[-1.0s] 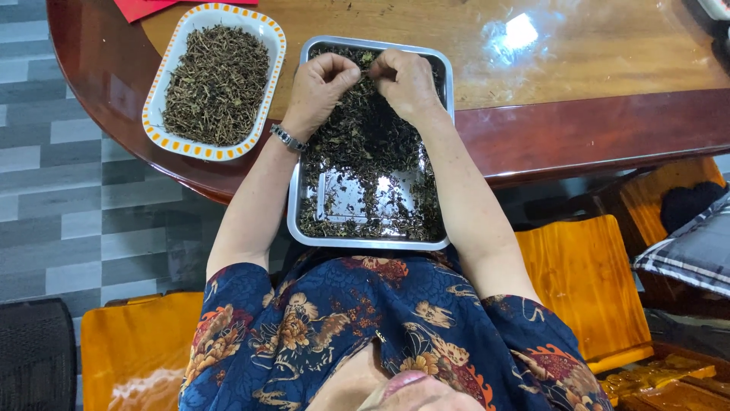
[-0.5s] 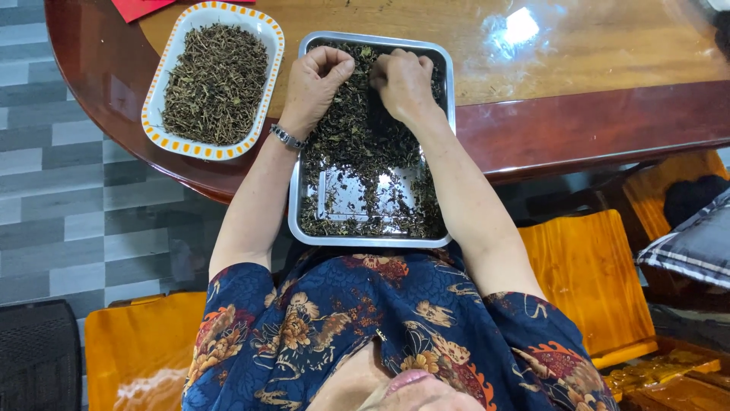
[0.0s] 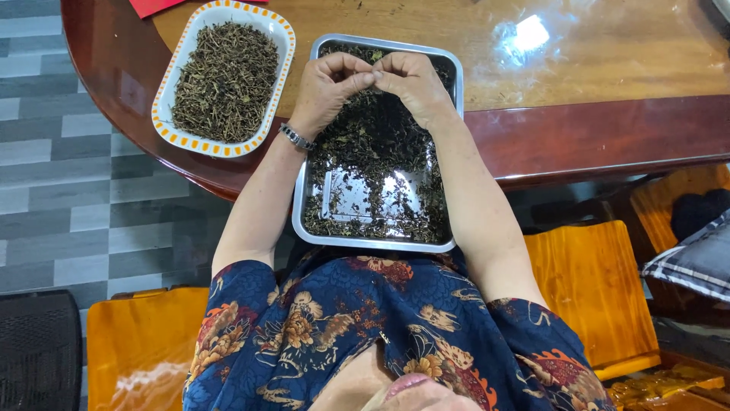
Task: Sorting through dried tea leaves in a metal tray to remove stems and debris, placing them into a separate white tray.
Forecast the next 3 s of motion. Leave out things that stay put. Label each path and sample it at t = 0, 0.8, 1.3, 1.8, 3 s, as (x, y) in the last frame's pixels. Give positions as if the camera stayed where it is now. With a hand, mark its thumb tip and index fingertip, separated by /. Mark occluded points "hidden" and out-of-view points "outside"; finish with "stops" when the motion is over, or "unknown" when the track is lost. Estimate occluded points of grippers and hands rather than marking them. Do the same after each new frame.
left hand: (375, 79)/(370, 71) (315, 45)/(312, 28) (313, 39)/(313, 27) (313, 37)/(312, 24) (357, 60)/(359, 52)
right hand: (368, 77)/(373, 81) (345, 121)/(348, 90) (396, 97)/(384, 100) (336, 193)/(326, 191) (397, 106)/(397, 107)

